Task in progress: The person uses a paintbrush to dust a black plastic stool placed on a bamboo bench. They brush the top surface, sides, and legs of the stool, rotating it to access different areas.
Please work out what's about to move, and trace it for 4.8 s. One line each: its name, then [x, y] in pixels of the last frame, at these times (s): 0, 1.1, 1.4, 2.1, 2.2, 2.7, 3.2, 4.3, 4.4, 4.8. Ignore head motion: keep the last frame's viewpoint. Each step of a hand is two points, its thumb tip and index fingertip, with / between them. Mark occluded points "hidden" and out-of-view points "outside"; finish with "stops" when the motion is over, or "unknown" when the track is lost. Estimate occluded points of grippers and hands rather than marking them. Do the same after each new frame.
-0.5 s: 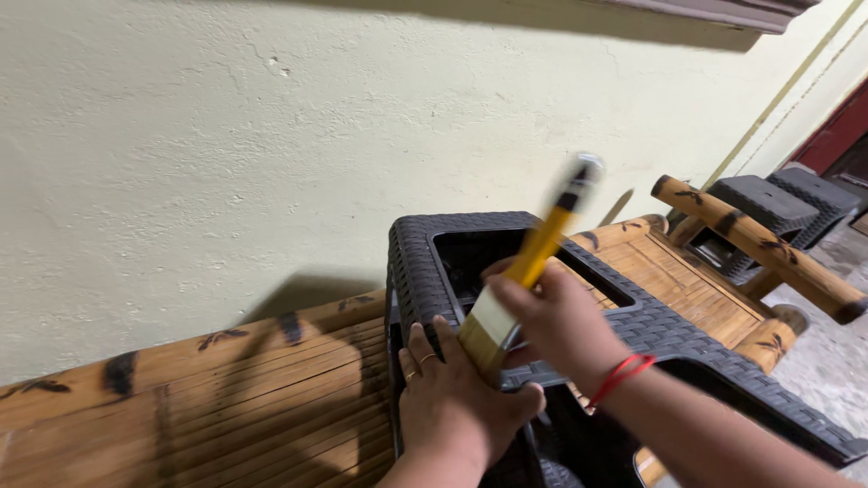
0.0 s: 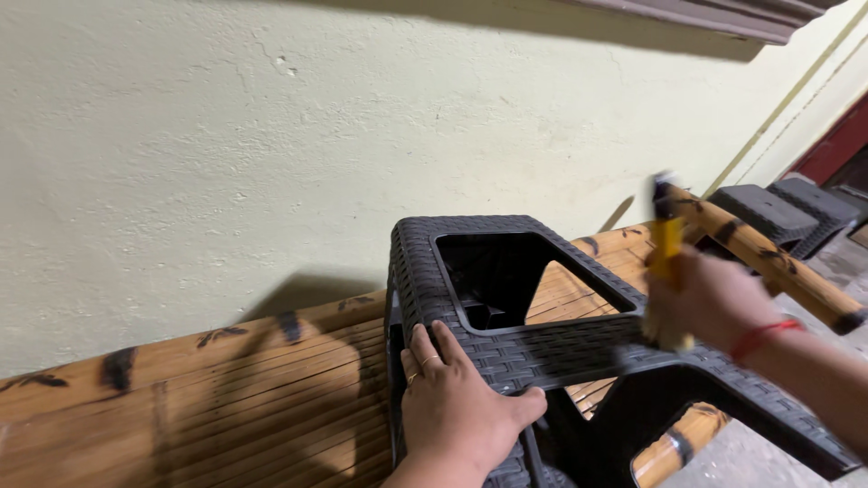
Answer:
yellow-handled paintbrush: [666, 264] [488, 218] [517, 276] [568, 302] [600, 298] [605, 308] [656, 297] [705, 269] [666, 267] [542, 289]
black woven plastic stool: [556, 352] [527, 343] [554, 341] [572, 350] [551, 350] [550, 352] [542, 355] [554, 350] [555, 352] [587, 346]
left hand: [532, 398]/[427, 324] [557, 409]/[429, 332] [550, 411]/[424, 339] [545, 410]/[449, 331] [550, 404]/[456, 317] [551, 410]/[490, 325] [546, 407]/[472, 310] [519, 412]/[472, 331] [521, 416]/[463, 321] [544, 423]/[459, 288]
right hand: [640, 274]/[650, 295] [467, 227]/[467, 217] [495, 283]/[494, 286] [543, 304]/[540, 308] [577, 303]/[573, 305] [594, 320]/[605, 321] [633, 301]/[626, 294] [676, 279]/[677, 279] [651, 290]/[656, 295] [515, 296]/[512, 296]

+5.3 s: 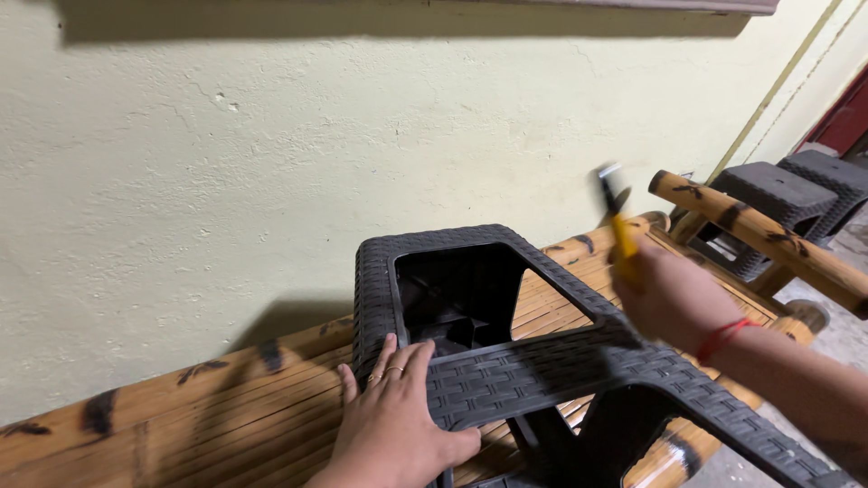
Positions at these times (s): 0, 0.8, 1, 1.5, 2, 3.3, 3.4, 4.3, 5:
yellow-handled paintbrush: [627, 255] [631, 296] [713, 267] [745, 326] [728, 317] [695, 304] [714, 309] [641, 273] [627, 319]
black woven plastic stool: [513, 373] [500, 372] [498, 366] [497, 364] [499, 361] [502, 361] [502, 362] [499, 367] [484, 373]
left hand: [469, 441]/[415, 346] [461, 441]/[424, 350] [543, 428]/[502, 325] [652, 402]/[559, 313] [649, 403]/[556, 315] [652, 404]/[560, 313] [650, 403]/[559, 311] [660, 413]/[563, 316] [399, 346]/[323, 335]
right hand: [609, 285]/[623, 290] [606, 301]/[604, 306] [680, 274]/[674, 270] [707, 326]/[695, 328] [695, 319]/[683, 326] [668, 300]/[667, 324] [679, 312]/[678, 332] [609, 273]/[592, 272] [577, 278]/[577, 309]

